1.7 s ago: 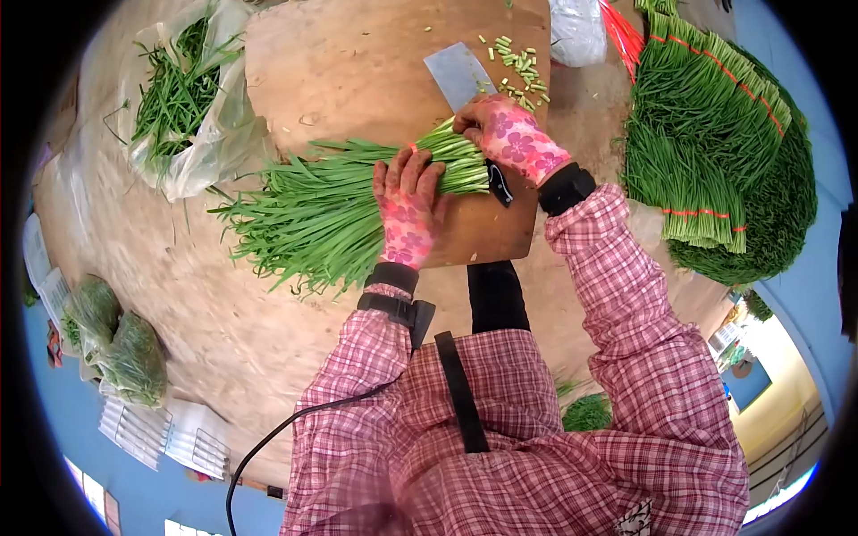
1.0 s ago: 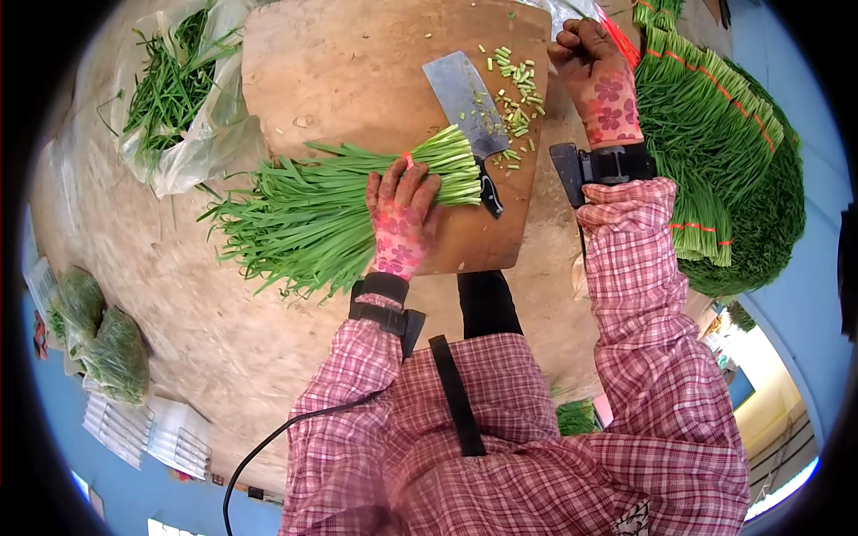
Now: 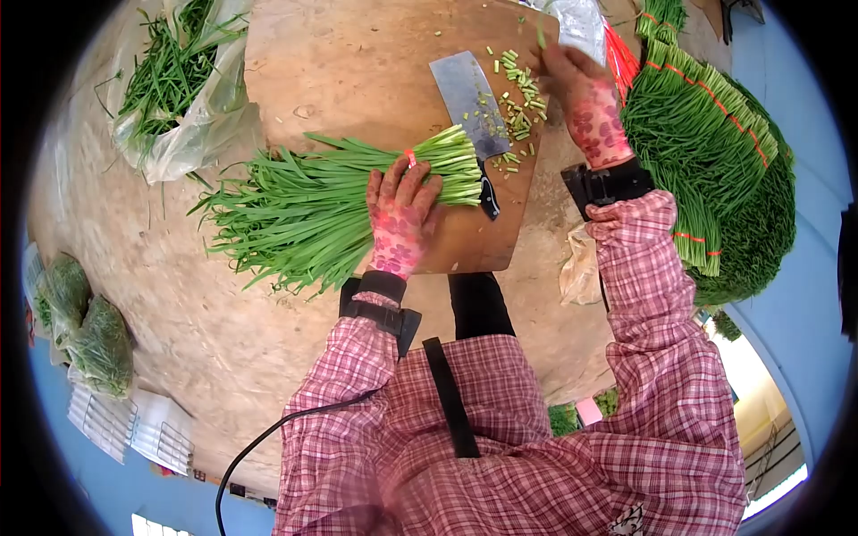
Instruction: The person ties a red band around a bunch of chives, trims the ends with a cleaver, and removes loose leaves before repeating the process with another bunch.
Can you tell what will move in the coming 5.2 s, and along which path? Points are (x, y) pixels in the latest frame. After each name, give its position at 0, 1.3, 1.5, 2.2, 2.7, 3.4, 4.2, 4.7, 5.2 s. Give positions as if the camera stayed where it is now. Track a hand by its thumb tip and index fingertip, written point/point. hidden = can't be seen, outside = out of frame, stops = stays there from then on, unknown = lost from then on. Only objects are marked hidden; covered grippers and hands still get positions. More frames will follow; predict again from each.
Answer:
bunch of chives with red band: (342, 204) (335, 204) (336, 203) (335, 206) (338, 205) (337, 207) (339, 196) (335, 172) (345, 168)
left hand: (435, 208)/(437, 179) (433, 206)/(435, 182) (434, 207)/(436, 182) (435, 208)/(437, 182) (436, 199)/(432, 163) (435, 205)/(418, 150) (424, 205)/(420, 137) (430, 182)/(423, 121) (452, 172)/(429, 122)
right hand: (540, 54)/(531, 55) (447, 134)/(437, 120) (472, 73)/(475, 68) (511, 90)/(514, 85) (479, 128)/(477, 117) (579, 73)/(569, 66) (624, 5)/outside (486, 185)/(503, 146) (493, 153)/(492, 143)

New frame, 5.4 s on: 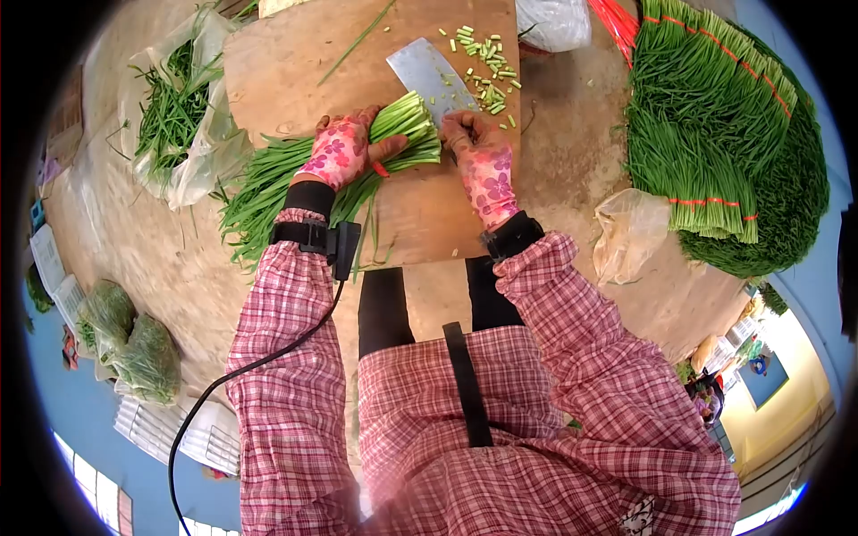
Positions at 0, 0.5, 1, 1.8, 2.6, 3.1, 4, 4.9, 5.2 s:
bunch of chives with red band: (306, 169) (307, 167) (308, 168) (310, 181) (296, 189) (280, 189) (320, 144) (292, 162) (306, 147)
loose chive stalk with pale end: hidden hidden (452, 117) (436, 247) hidden hidden hidden hidden hidden
left hand: (402, 141)/(380, 111) (395, 136)/(380, 108) (393, 129)/(380, 109) (486, 202)/(486, 165) (361, 250)/(365, 237) (356, 196)/(362, 183) (397, 202)/(387, 192) (383, 194)/(377, 120) (386, 167)/(381, 117)
right hand: (443, 125)/(443, 122) (416, 132)/(431, 129) (511, 105)/(508, 92) (497, 159)/(497, 159) (414, 181)/(398, 111) (392, 182)/(374, 133) (410, 169)/(418, 150) (425, 189)/(419, 128) (443, 160)/(417, 110)

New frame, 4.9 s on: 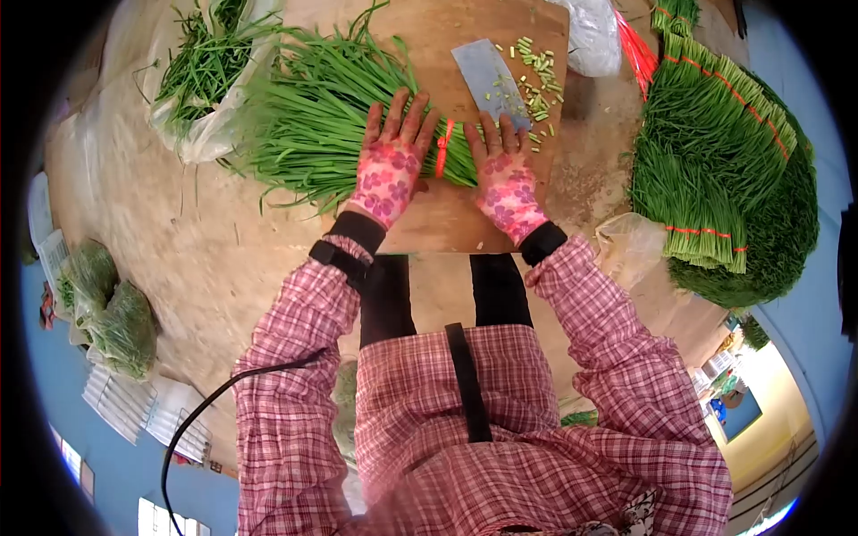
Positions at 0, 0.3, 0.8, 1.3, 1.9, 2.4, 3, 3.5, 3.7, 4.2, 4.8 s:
bunch of chives with red band: (351, 130) (366, 118) (350, 129) (327, 143) (313, 145) (314, 148) (303, 151) (310, 159) (302, 163) (303, 158) (298, 165)
left hand: (422, 183)/(434, 108) (427, 156)/(433, 106) (420, 134)/(429, 111) (430, 159)/(434, 114) (446, 141)/(437, 123) (442, 143)/(435, 131) (431, 172)/(432, 132) (430, 152)/(435, 127) (437, 166)/(433, 123) stops
right hand: (462, 185)/(469, 124) (485, 159)/(466, 106) (449, 132)/(453, 121) (437, 128)/(439, 125) (441, 123)/(441, 116) (451, 133)/(446, 126) (441, 134)/(435, 125) (426, 112)/(439, 106) (446, 138)/(438, 123) (425, 119)/(449, 115) (436, 120)/(452, 121)

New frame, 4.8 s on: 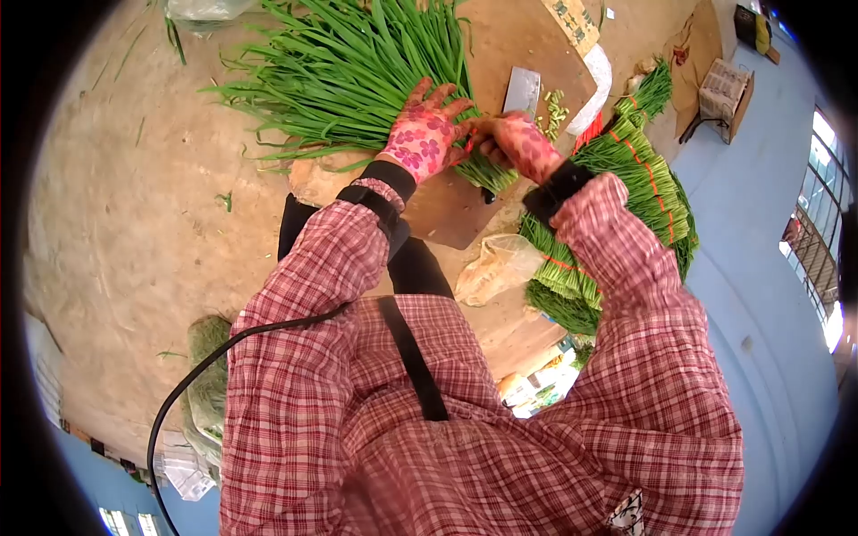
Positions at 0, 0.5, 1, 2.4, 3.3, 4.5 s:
bunch of chives with red band: (375, 88) (375, 90) (376, 90) (388, 100) (415, 95) (455, 94)
left hand: (461, 152)/(472, 120) (458, 151)/(470, 119) (461, 151)/(471, 120) (462, 147)/(474, 118) (455, 148)/(474, 118) (466, 164)/(514, 125)
right hand: (486, 121)/(494, 129) (469, 151)/(473, 146) (474, 142)/(483, 141) (527, 149)/(522, 148) (565, 275)/(559, 280) (499, 289)/(503, 276)

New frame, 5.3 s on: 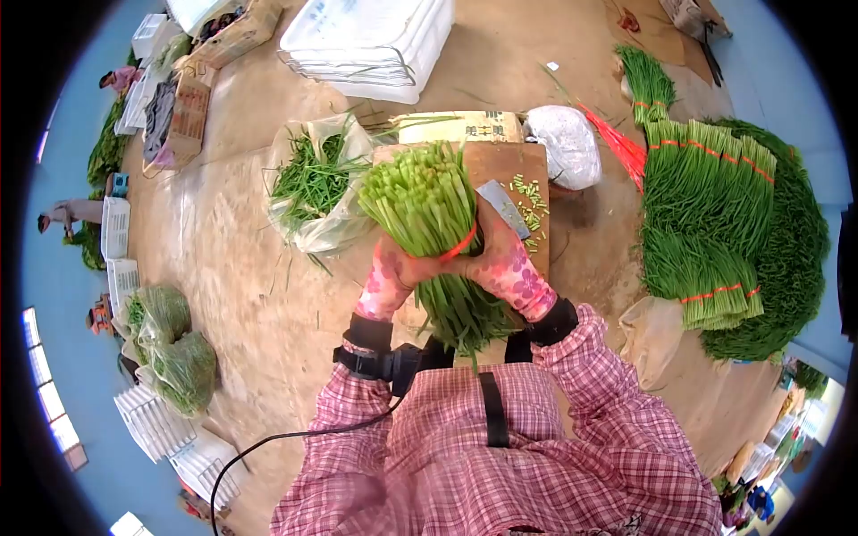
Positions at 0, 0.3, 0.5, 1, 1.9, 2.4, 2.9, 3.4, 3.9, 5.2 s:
bunch of chives with red band: (436, 234) (426, 279) (420, 322) (434, 346) (423, 319) (422, 345) (425, 357) (402, 337) (401, 333) (434, 330)
loose chive leaf: hidden hidden hidden hidden (482, 253) (599, 275) hidden hidden hidden hidden
left hand: (437, 257)/(423, 209) (415, 283)/(407, 224) (411, 339)/(402, 262) (423, 376)/(413, 282) (400, 328)/(397, 291) (409, 371)/(401, 294) (425, 378)/(430, 318) (404, 363)/(402, 303) (417, 358)/(415, 294) (418, 357)/(427, 298)
right hand: (436, 265)/(458, 187) (513, 258)/(528, 199) (561, 286)/(554, 236) (511, 364)/(514, 341) (452, 347)/(456, 324) (814, 367)/(800, 307) (405, 333)/(402, 314) (418, 265)/(410, 239) (408, 310)/(413, 300) (477, 314)/(473, 303)

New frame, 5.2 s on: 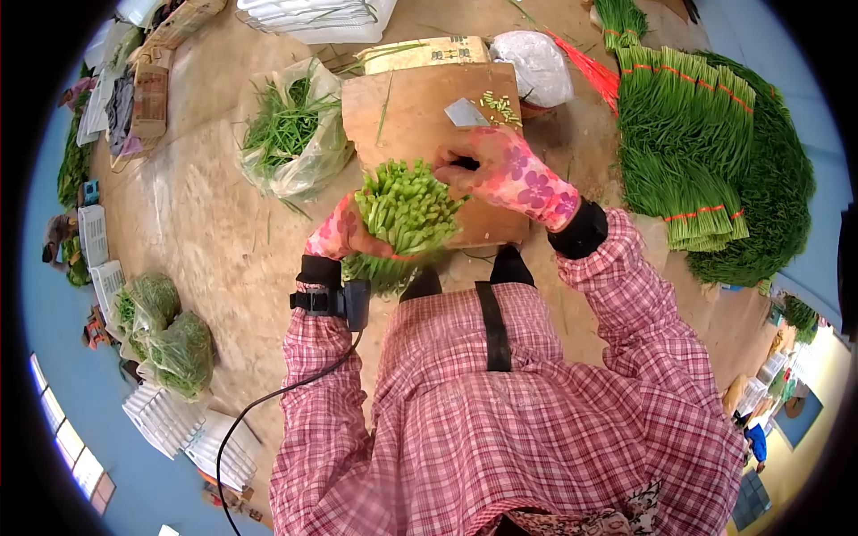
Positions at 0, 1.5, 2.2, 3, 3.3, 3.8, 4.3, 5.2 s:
bunch of chives with red band: (402, 221) (387, 179) (383, 179) (383, 181) (380, 178) (368, 188) (370, 189) (373, 205)
cleaver with black handle: (466, 117) (492, 150) (441, 155) (454, 138) stops
left hand: (387, 251)/(393, 190) (436, 183)/(422, 141) (435, 177)/(426, 148) (433, 189)/(418, 145) (423, 188)/(397, 145) (405, 204)/(391, 160) (409, 180)/(396, 163) (414, 181)/(408, 168)
right hand: (441, 176)/(436, 168) (492, 181)/(504, 169) (461, 179)/(465, 177) (444, 158)/(443, 157) (458, 151)/(463, 142) (436, 174)/(415, 155) (418, 171)/(410, 164) (416, 168)/(417, 169)

